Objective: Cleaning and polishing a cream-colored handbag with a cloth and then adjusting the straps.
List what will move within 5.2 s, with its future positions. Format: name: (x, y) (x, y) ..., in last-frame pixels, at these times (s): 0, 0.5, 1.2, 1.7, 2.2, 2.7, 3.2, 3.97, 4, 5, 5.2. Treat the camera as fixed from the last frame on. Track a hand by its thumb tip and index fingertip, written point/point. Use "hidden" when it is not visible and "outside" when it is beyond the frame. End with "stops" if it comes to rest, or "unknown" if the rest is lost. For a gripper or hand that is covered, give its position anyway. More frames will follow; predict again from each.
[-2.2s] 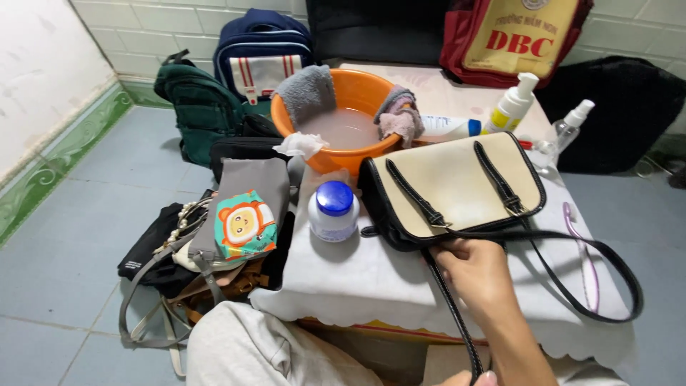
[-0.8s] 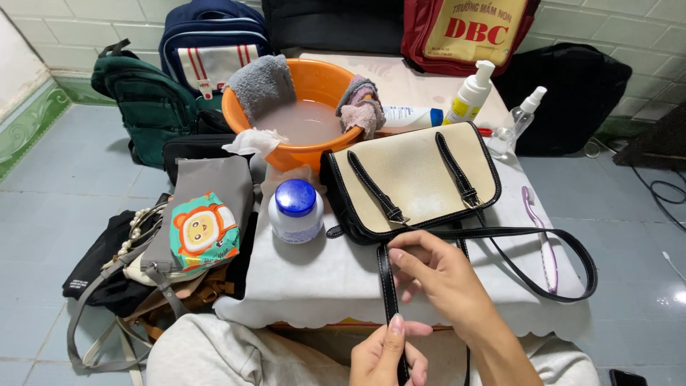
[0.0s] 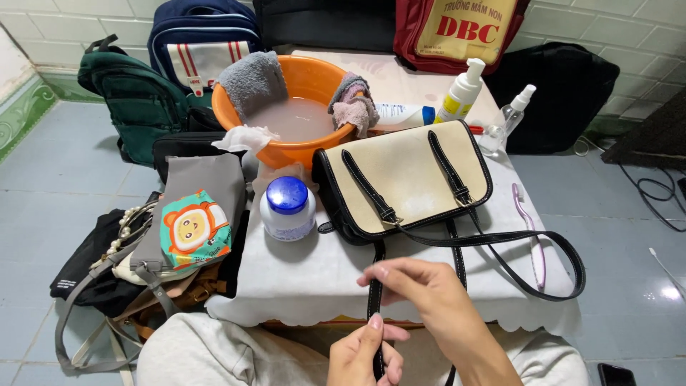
left hand: (372, 318)/(403, 335) (369, 307)/(403, 321) (388, 245)/(407, 256) (373, 240)/(385, 245) (376, 279)/(395, 291) (377, 252)/(411, 269) (345, 218)/(372, 237) (325, 336)/(327, 329) (328, 339)/(315, 324) (396, 217)/(403, 211) (399, 226)/(423, 200)
right hand: (380, 273)/(365, 273) (391, 299)/(374, 295) (409, 304)/(388, 299) (383, 322)/(368, 332) (381, 331)/(370, 316) (406, 332)/(395, 342) (396, 369)/(393, 371) (453, 296)/(450, 284) (446, 286)/(447, 268) (460, 284)/(456, 279) (482, 286)/(478, 283)

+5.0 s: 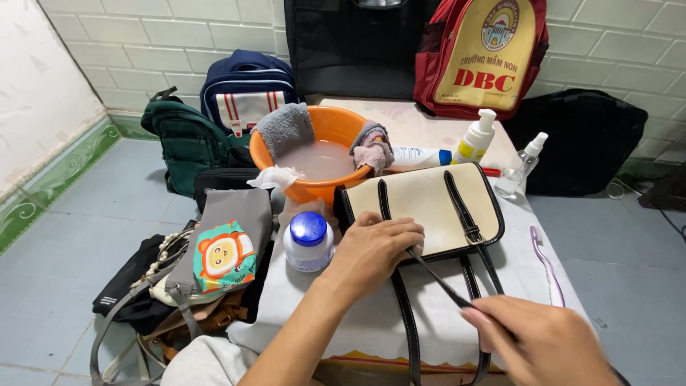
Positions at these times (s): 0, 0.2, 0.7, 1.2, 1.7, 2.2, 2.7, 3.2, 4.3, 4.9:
cream handbag with black trim and straps: (421, 212) (418, 211) (419, 206) (416, 209) (410, 204) (421, 212) (420, 209) (420, 211) (423, 210) (412, 218)
left hand: (409, 253)/(416, 247) (412, 261)/(435, 238) (455, 243)/(459, 250) (418, 195)/(404, 234) (512, 231)/(485, 232) (431, 189)/(417, 213) (485, 204)/(459, 237) (417, 184)/(399, 208) (372, 257)/(369, 303) (469, 262)/(489, 226)
right hand: (473, 322)/(470, 317) (495, 325)/(491, 322) (472, 248)/(462, 241) (469, 278)/(461, 308) (502, 245)/(488, 270) (479, 286)/(462, 301) (484, 254)/(464, 253) (496, 286)/(479, 312) (472, 257)/(472, 263) (485, 254)/(474, 273)

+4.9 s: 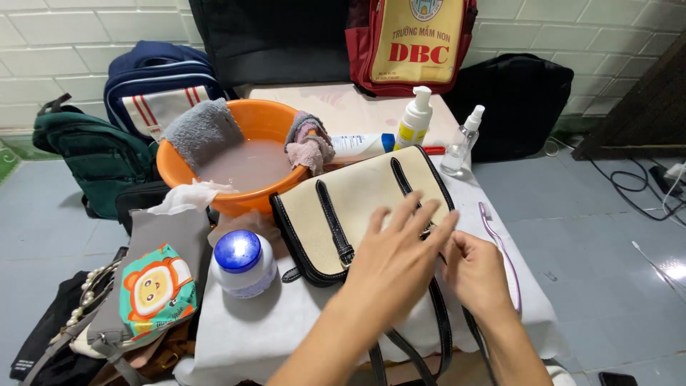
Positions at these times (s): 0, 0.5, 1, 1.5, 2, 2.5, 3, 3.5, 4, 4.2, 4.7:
cream handbag with black trim and straps: (364, 214) (369, 215) (372, 210) (369, 212) (368, 208) (373, 210) (369, 214) (371, 213) (377, 211) (383, 214) (376, 213)
left hand: (428, 256)/(444, 214) (425, 240)/(443, 222) (463, 282)/(461, 256) (424, 198)/(425, 211) (410, 221)/(422, 201) (361, 228)/(381, 176) (387, 204)/(393, 187) (380, 205)/(379, 205) (382, 296)/(388, 231) (369, 342)/(348, 283) (343, 314)/(371, 300)
right hand: (446, 240)/(437, 262) (463, 321)/(446, 325) (473, 303)/(456, 302) (451, 337)/(438, 335) (455, 285)/(450, 269) (451, 312)/(442, 322) (444, 310)/(432, 305) (455, 294)/(453, 305) (477, 321)/(451, 299) (468, 341)/(451, 333) (405, 372)/(401, 382)

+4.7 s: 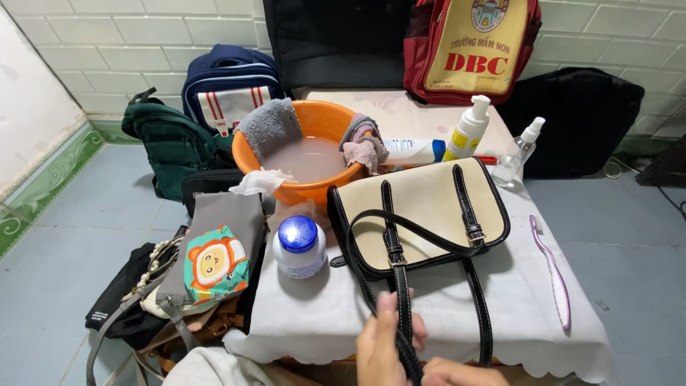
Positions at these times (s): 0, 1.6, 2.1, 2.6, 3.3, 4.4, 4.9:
left hand: (383, 306)/(409, 299) (422, 300)/(447, 310) (418, 286)/(438, 302) (399, 294)/(415, 322) (427, 288)/(382, 239) (400, 304)/(387, 246) (397, 303)/(388, 250)
right hand: (437, 372)/(431, 381) (460, 341)/(442, 378) unknown

